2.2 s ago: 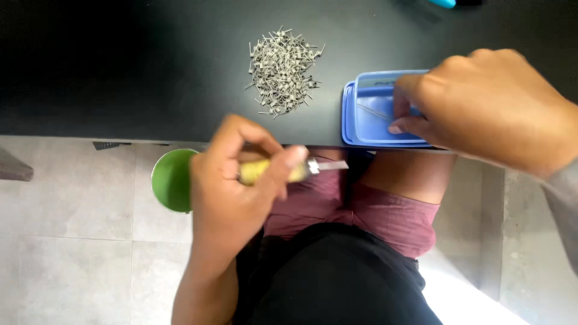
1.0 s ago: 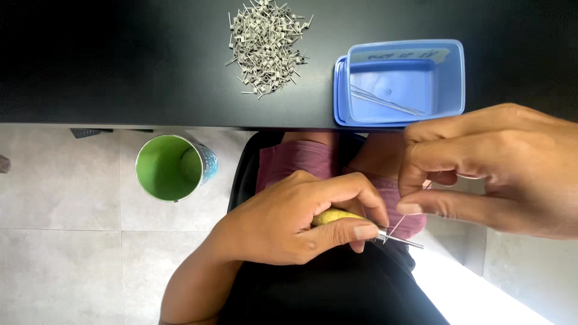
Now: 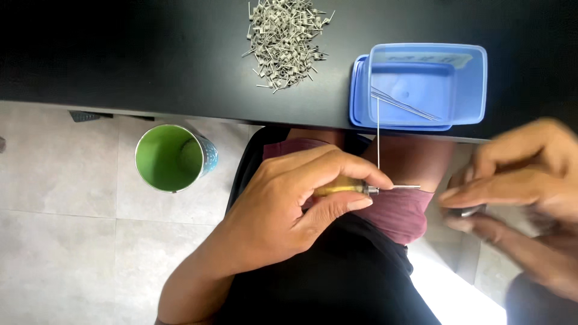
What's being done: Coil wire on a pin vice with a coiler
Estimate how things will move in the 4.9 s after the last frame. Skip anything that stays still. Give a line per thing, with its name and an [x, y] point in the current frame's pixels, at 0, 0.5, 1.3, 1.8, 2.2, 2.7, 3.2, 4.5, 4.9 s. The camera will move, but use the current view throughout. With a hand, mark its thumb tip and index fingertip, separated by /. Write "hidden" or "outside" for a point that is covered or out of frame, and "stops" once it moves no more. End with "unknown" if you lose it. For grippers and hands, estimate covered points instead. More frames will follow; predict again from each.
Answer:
yellow-handled pin vice: [354, 188] [371, 200] [401, 188] [385, 182] [414, 190] [389, 181] [405, 182] [358, 191] [376, 195]
cylindrical metal coiler: [468, 210] [452, 200] [458, 192] [463, 194] [464, 191] [464, 193] [463, 189] [496, 79] [542, 74]
thin wire piece: [378, 144] [400, 155] [426, 193] [429, 197] [434, 193] [431, 199] [437, 188] hidden hidden
thin wire piece: hidden hidden hidden hidden hidden hidden hidden [418, 111] [439, 112]
left hand: [368, 197]/[383, 185] [386, 213]/[404, 191] [403, 191]/[417, 174] [390, 177]/[443, 182] [411, 180]/[444, 175] [393, 176]/[447, 182] [421, 195]/[412, 169] [364, 188]/[368, 182] [380, 199]/[388, 189]
right hand: [447, 217]/[437, 203] [446, 222]/[493, 202] [461, 208]/[478, 174] [483, 208]/[465, 198] [476, 211]/[471, 187] [502, 201]/[478, 212] [468, 204]/[460, 199] [448, 114]/[457, 103] [450, 122]/[435, 110]

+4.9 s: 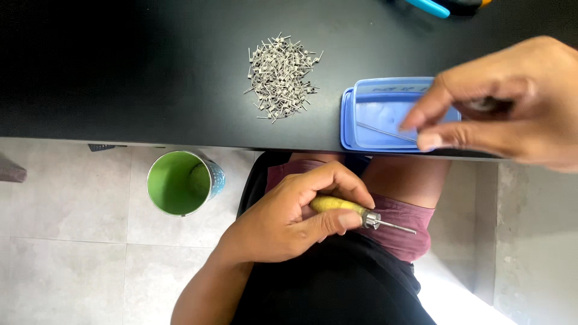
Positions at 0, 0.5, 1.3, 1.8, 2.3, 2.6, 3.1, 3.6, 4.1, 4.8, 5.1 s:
yellow-handled pin vice: [356, 213] [351, 249] [366, 263] [369, 280] [342, 219] [343, 214] [340, 211] [350, 215] [355, 216] [380, 207] [354, 199]
cylindrical metal coiler: [483, 106] [466, 145] [438, 207] [436, 218] [482, 201] [471, 195] [469, 182] [442, 210] [411, 217] [426, 205] [423, 205]
thin wire piece: [406, 138] [398, 265] [402, 272] [404, 268] [365, 182] [362, 175] [360, 173] [371, 180] [369, 191] [391, 208] [395, 220]
left hand: [358, 216]/[367, 207] [373, 259]/[385, 252] [381, 286]/[393, 272] [384, 305]/[410, 299] [354, 231]/[373, 218] [354, 223]/[371, 210] [354, 220]/[371, 208] [361, 228]/[379, 210] [361, 227]/[380, 202] [371, 201]/[385, 202] [376, 199]/[397, 194]
right hand: [416, 147]/[404, 136] [411, 262]/[408, 255] [412, 266]/[402, 263] [412, 279]/[408, 280] [457, 209]/[463, 205] [450, 203]/[445, 187] [445, 191]/[460, 161] [428, 229]/[468, 209] [414, 237]/[435, 225] [423, 208]/[451, 203] [421, 233]/[426, 194]

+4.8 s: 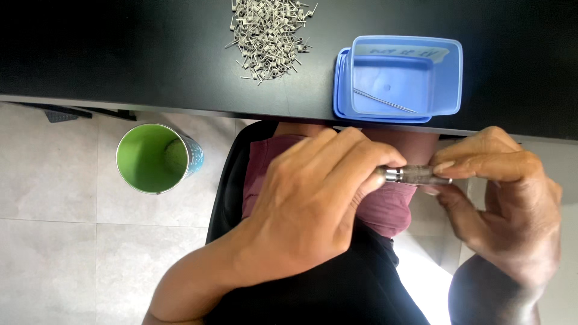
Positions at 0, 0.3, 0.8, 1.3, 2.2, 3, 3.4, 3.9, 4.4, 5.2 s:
yellow-handled pin vice: [387, 173] [354, 167] [354, 164] [385, 172] [348, 151] [218, 49] [263, 100] [358, 168] [370, 173] [379, 228]
cylindrical metal coiler: [426, 175] [425, 174] [427, 172] [430, 172] [435, 171] hidden hidden hidden [493, 62] [477, 142]
thin wire piece: [399, 174] [400, 189] [400, 170] [400, 172] [380, 155] hidden hidden hidden hidden hidden
thin wire piece: hidden hidden hidden hidden hidden hidden hidden [370, 99] [413, 84] [408, 225]
left hand: [377, 166]/[391, 168] [379, 166]/[404, 160] [368, 161]/[401, 155] [381, 169]/[394, 162] [365, 135]/[332, 138] [207, 9]/[194, 35] [259, 73]/[256, 82] [368, 159]/[370, 164] [381, 187]/[387, 172] [395, 242]/[398, 232]
right hand: [422, 179]/[456, 172] [424, 204]/[426, 165] [418, 210]/[461, 152] [423, 183]/[449, 162] [426, 189]/[440, 159] [397, 99]/[421, 100] [416, 96]/[430, 94] [391, 94]/[423, 96] [442, 96]/[439, 97] [412, 219]/[419, 227]

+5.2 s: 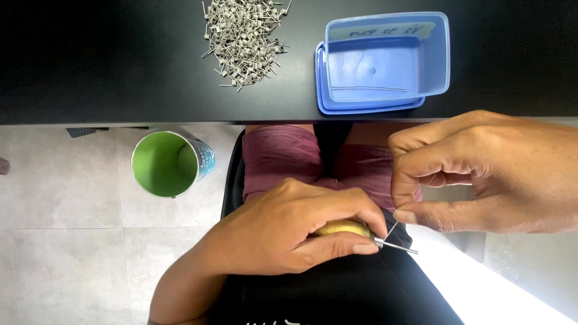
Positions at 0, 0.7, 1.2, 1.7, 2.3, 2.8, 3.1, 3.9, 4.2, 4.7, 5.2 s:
yellow-handled pin vice: [358, 233] [328, 192] [349, 208] [374, 201] [357, 185] [373, 190] [355, 185] [363, 186] [328, 173] [188, 112] [256, 148]
cylindrical metal coiler: [464, 134] [455, 200] [425, 200] [422, 186] [422, 182] [426, 179] [423, 184] [426, 182] [418, 176] [424, 133] [430, 92]
thin wire piece: [396, 225] [351, 144] [370, 162] [390, 202] [390, 189] [393, 188] [393, 204] [392, 186] [374, 176] hidden hidden
left hand: [371, 248]/[379, 236] [343, 202]/[360, 191] [362, 223]/[379, 195] [374, 201]/[379, 191] [343, 181]/[389, 171] [368, 187]/[378, 179] [357, 180]/[397, 173] [378, 193]/[369, 182] [355, 172]/[324, 160] [192, 76]/[157, 109] [267, 128]/[248, 138]
right hand: [399, 219]/[408, 226] [437, 215]/[431, 187] [411, 235]/[447, 196] [442, 195]/[431, 185] [405, 208]/[425, 159] [420, 195]/[445, 172] [426, 212]/[434, 164] [415, 203]/[421, 181] [414, 197]/[417, 163] [391, 78]/[398, 61] [403, 60]/[405, 69]

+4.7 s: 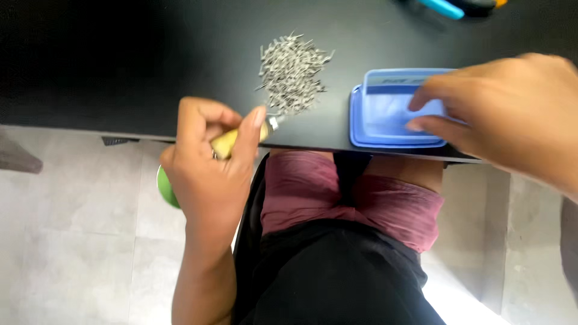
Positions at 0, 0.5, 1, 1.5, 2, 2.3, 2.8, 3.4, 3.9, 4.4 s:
yellow-handled pin vice: [253, 135] [301, 169] [347, 200] [368, 226] [371, 250] [372, 254] [375, 261] [355, 211] [360, 214] [381, 209]
cylindrical metal coiler: [448, 170] [454, 135] [459, 101] [453, 140] [444, 194] [444, 197] [445, 195] [449, 213] [419, 216] [421, 208]
thin wire piece: hidden [387, 119] [408, 115] [451, 195] [403, 259] [406, 261] [409, 255] [374, 171] [374, 182] [392, 208]
left hand: [260, 107]/[229, 130] [313, 153]/[295, 160] [353, 195]/[349, 191] [381, 235]/[388, 225] [388, 262]/[394, 252] [387, 274]/[394, 259] [391, 279]/[411, 276] [368, 220]/[383, 211] [370, 227]/[383, 201] [381, 205]/[388, 200]
right hand: [418, 120]/[424, 106] [429, 106]/[430, 113] [437, 119]/[442, 113] [433, 219]/[429, 218] [414, 251]/[402, 243] [419, 255]/[401, 245] [423, 256]/[405, 248] [438, 235]/[461, 200] [431, 225]/[447, 216] [438, 214]/[441, 219]

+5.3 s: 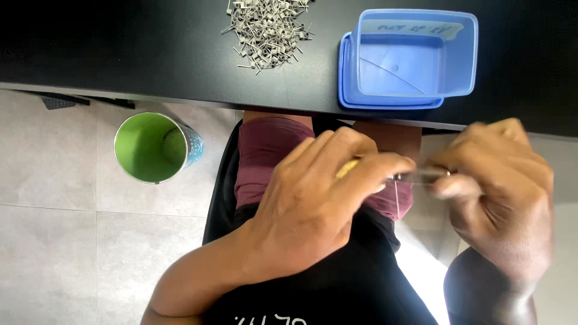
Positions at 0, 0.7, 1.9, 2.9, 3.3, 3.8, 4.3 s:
yellow-handled pin vice: [352, 168] [383, 173] [211, 73] [285, 120] [312, 139] [358, 194] [362, 222]
cylindrical metal coiler: [426, 175] [431, 173] [501, 110] [479, 76] [471, 63] hidden hidden
thin wire piece: [396, 195] [404, 172] hidden hidden hidden hidden hidden
thin wire piece: [393, 76] [393, 76] [393, 76] [400, 89] [403, 94] [410, 208] [394, 224]
left hand: [357, 164]/[402, 163] [380, 171]/[391, 161] [235, 34]/[194, 50] [298, 99]/[277, 101] [329, 128]/[310, 123] [369, 212]/[384, 191] [379, 232]/[384, 223]
right hand: [434, 189]/[426, 182] [437, 195]/[439, 166] [453, 90]/[423, 82] [421, 115]/[445, 108] [426, 107]/[450, 102] [434, 199]/[446, 201] [398, 218]/[411, 225]

